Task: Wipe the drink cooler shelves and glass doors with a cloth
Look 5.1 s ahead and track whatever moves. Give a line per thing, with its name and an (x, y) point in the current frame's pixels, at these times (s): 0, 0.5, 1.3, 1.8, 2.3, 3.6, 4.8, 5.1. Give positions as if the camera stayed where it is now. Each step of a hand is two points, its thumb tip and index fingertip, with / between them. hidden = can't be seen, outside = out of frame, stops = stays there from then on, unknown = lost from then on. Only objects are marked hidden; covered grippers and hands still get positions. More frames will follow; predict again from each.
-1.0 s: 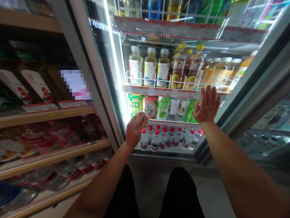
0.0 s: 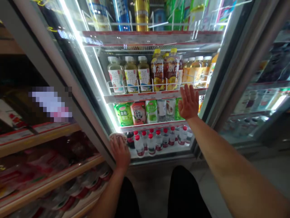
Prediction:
beige and brown patterned cloth: (118, 139) (136, 138) (156, 131) (164, 134) (170, 128) (195, 123) (166, 117) (158, 113)
left hand: (125, 144)/(121, 135) (140, 146)/(139, 135) (156, 141)/(161, 131) (163, 140)/(170, 132) (166, 138)/(171, 128) (138, 126)/(136, 119) (139, 127)/(138, 119) (139, 127)/(138, 119)
right hand: (179, 101)/(179, 89) (179, 101)/(179, 88) (179, 101)/(178, 88) (179, 100)/(178, 88) (170, 137)/(170, 127) (195, 122)/(198, 117) (166, 121)/(164, 113) (158, 119)/(155, 112)

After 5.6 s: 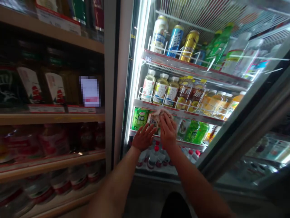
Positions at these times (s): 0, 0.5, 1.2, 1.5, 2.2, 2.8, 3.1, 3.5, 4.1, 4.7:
beige and brown patterned cloth: (160, 117) (138, 100) (160, 100) (174, 107) (211, 106) (229, 116) (212, 141) (207, 139) (182, 129) (139, 107)
right hand: (163, 125)/(162, 115) (141, 113)/(134, 104) (163, 111)/(158, 101) (177, 114)/(175, 103) (212, 113)/(211, 104) (228, 125)/(230, 117) (213, 144)/(213, 138) (205, 143)/(208, 137) (182, 133)/(182, 126) (145, 116)/(137, 111)

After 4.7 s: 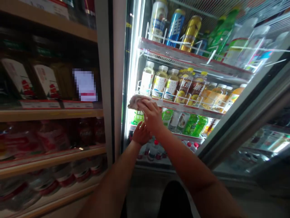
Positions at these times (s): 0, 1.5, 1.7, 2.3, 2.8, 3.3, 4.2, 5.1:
beige and brown patterned cloth: (138, 102) (207, 76) (207, 93) (213, 127) (195, 146) (179, 138) (144, 125) (139, 87)
left hand: (151, 132)/(154, 125) (152, 129)/(155, 122) (152, 129)/(156, 122) (152, 130)/(155, 122) (153, 130)/(156, 122) (153, 130)/(155, 122) (146, 134)/(146, 124) (140, 99)/(144, 85)
right hand: (144, 111)/(136, 105) (206, 90)/(201, 81) (211, 98)/(207, 90) (212, 134)/(212, 129) (193, 148)/(195, 143) (180, 140)/(180, 135) (159, 133)/(154, 124) (176, 125)/(178, 115)

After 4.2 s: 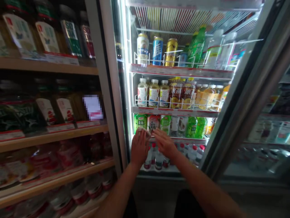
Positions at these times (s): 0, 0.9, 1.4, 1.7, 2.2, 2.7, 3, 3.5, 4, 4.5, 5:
beige and brown patterned cloth: (144, 133) (134, 101) (138, 77) (145, 75) (153, 72) (163, 77) (166, 77) (170, 83) (171, 99) (154, 95) (139, 104)
left hand: (147, 141)/(146, 131) (137, 111)/(137, 99) (141, 86)/(143, 75) (147, 82)/(151, 75) (151, 83)/(158, 69) (162, 85)/(169, 75) (167, 86)/(174, 81) (170, 88)/(177, 84) (165, 100)/(175, 99) (152, 101)/(160, 98) (140, 112)/(147, 106)
right hand: (157, 138)/(152, 131) (173, 129)/(173, 120) stops

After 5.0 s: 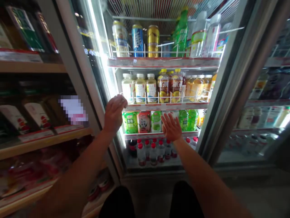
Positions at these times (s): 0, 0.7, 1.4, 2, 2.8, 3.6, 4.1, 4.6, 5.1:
beige and brown patterned cloth: (120, 102) (127, 122) (139, 133) (138, 139) (145, 139) (146, 124) (154, 124) (162, 130) (161, 131)
left hand: (124, 111)/(129, 104) (127, 128)/(132, 122) (136, 139)/(142, 132) (136, 146)/(143, 138) (143, 146)/(150, 138) (149, 135)/(153, 125) (154, 135)/(160, 127) (161, 139)/(166, 132) (160, 138)/(166, 133)
right hand: (163, 125)/(161, 117) (163, 126)/(161, 117) (163, 125)/(162, 117) (164, 125)/(162, 117) (179, 125)/(181, 115) stops

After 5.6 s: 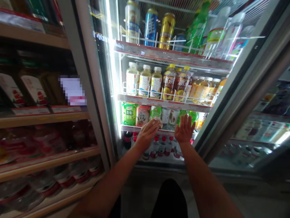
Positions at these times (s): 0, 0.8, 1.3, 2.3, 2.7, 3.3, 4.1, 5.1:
beige and brown patterned cloth: (157, 123) (153, 113) (149, 127) (120, 116) (120, 112) (134, 106) (169, 109) (157, 28)
left hand: (154, 132)/(162, 126) (150, 123)/(157, 115) (146, 135)/(153, 131) (121, 125)/(126, 117) (120, 122)/(126, 114) (134, 113)/(136, 102) (132, 115)/(134, 106) (133, 115)/(132, 106)
right hand: (176, 124)/(181, 116) (177, 125)/(181, 116) (177, 125)/(182, 116) (177, 125)/(182, 116) (177, 125)/(181, 116) (158, 127)/(156, 117) (166, 118)/(160, 110) (161, 47)/(155, 31)

